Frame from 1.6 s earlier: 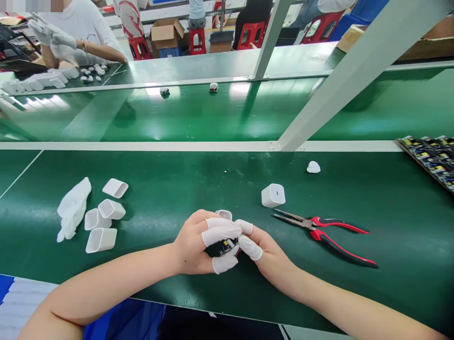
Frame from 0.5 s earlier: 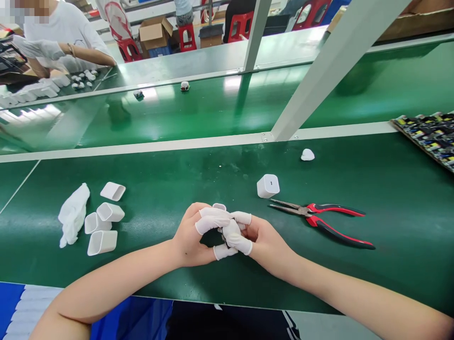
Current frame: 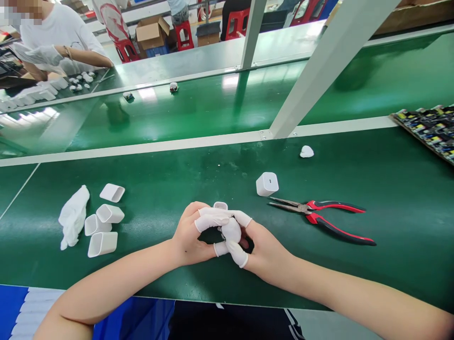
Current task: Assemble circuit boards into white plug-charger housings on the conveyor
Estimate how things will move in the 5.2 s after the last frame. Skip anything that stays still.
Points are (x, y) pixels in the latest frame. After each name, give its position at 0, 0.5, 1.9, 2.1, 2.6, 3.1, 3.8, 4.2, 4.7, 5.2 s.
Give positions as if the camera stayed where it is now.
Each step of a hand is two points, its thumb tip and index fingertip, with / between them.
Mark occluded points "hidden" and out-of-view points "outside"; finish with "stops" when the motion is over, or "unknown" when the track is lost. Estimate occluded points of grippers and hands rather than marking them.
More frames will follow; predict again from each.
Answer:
left hand: (235, 242)/(228, 222) (236, 242)/(241, 223) (232, 238)/(233, 213) (233, 239)/(233, 215) (236, 246)/(237, 220) (234, 242)/(234, 211) (236, 248)/(233, 218) (239, 249)/(238, 220) (242, 256)/(238, 221) (242, 253)/(238, 219)
right hand: (227, 245)/(217, 224) (229, 230)/(225, 229) (230, 229)/(222, 219) (232, 225)/(221, 223) (231, 223)/(230, 238) (232, 217)/(232, 231) (230, 226)/(235, 242) (230, 223)/(235, 238) (224, 228)/(230, 239) (225, 233)/(228, 237)

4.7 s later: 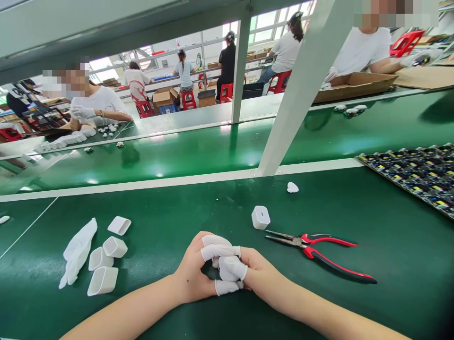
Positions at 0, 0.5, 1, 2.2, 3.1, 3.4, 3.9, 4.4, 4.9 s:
left hand: (239, 290)/(233, 252) (238, 287)/(233, 249) (238, 288)/(231, 250) (237, 287)/(229, 248) (240, 288)/(234, 252) (237, 295)/(229, 250) (243, 292)/(231, 254) (241, 280)/(232, 256) (237, 288)/(229, 249)
right hand: (221, 259)/(228, 272) (221, 263)/(226, 270) (223, 275)/(228, 275) (220, 277)/(220, 273) (223, 257)/(226, 274) (226, 258)/(225, 272) (219, 269)/(217, 268) (224, 275)/(228, 274) (222, 260)/(222, 263)

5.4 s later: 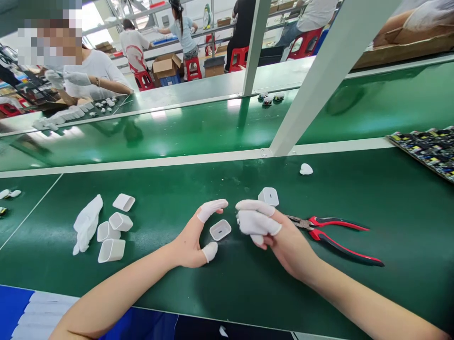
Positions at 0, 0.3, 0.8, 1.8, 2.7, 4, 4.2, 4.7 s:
small circuit board with white pad: (249, 222) (245, 219) (242, 220) (229, 228) (227, 227) (228, 228) (229, 227) (231, 232)
white plug-charger housing: (221, 230) (226, 229) (224, 226) (224, 228) (225, 228) (226, 229) (228, 228) (230, 233)
left hand: (219, 246)/(226, 206) (226, 242)/(229, 210) (212, 231)/(222, 207) (224, 239)/(225, 208) (223, 241)/(226, 205) (224, 240)/(225, 205) (224, 239)/(229, 209) (224, 239)/(232, 218)
right hand: (251, 216)/(237, 207) (243, 225)/(234, 208) (240, 229)/(237, 209) (234, 234)/(223, 213) (233, 235)/(222, 211) (231, 235)/(220, 218) (230, 235)/(226, 206) (229, 235)/(220, 217)

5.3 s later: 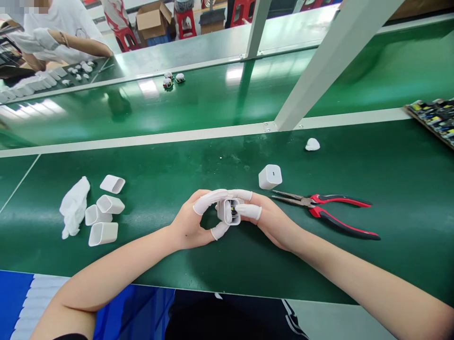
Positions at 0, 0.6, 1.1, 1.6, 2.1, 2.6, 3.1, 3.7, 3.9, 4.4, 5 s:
small circuit board with white pad: (233, 212) (234, 208) (234, 207) (231, 211) (227, 216) (224, 220) (227, 216) (230, 217) (231, 218) (234, 219) (236, 220)
white plug-charger housing: (229, 212) (229, 209) (229, 208) (230, 214) (226, 216) (223, 219) (226, 215) (230, 218) (230, 219) (234, 219) (235, 220)
left hand: (224, 221)/(229, 195) (225, 223)/(226, 190) (227, 217)/(227, 194) (228, 222)/(235, 207) (228, 215)/(232, 205) (229, 210)/(231, 207) (226, 214)/(238, 199) (236, 231)/(244, 203) (239, 237)/(242, 206) (241, 241)/(241, 204) (242, 238)/(240, 203)
right hand: (232, 209)/(220, 197) (227, 206)/(229, 193) (225, 211)/(229, 196) (228, 214)/(234, 202) (227, 213)/(222, 198) (225, 215)/(220, 202) (228, 208)/(219, 194) (231, 216)/(222, 203) (232, 222)/(219, 203) (234, 219)/(223, 214) (235, 217)/(227, 217)

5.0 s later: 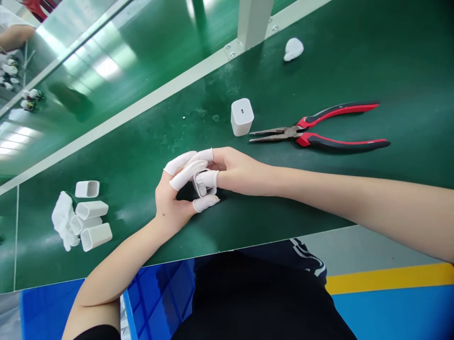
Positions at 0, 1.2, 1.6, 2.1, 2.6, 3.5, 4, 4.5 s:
small circuit board with white pad: (204, 183) (206, 182) (204, 179) (199, 176) (202, 186) (176, 167) hidden hidden
white plug-charger housing: (204, 183) (205, 185) (203, 182) (197, 180) (200, 184) (173, 168) (139, 52) (159, 45)
left hand: (217, 200)/(204, 163) (218, 199)/(205, 168) (219, 200)/(205, 165) (213, 202)/(203, 164) (213, 205)/(202, 163) (189, 179)/(176, 146) (174, 165)/(162, 141) (176, 163)/(164, 139)
right hand: (202, 181)/(193, 183) (205, 201)/(190, 185) (206, 191)/(188, 182) (201, 186)/(191, 182) (199, 179)/(188, 184) (165, 176)/(161, 161) (134, 55)/(146, 55) (160, 36)/(164, 17)

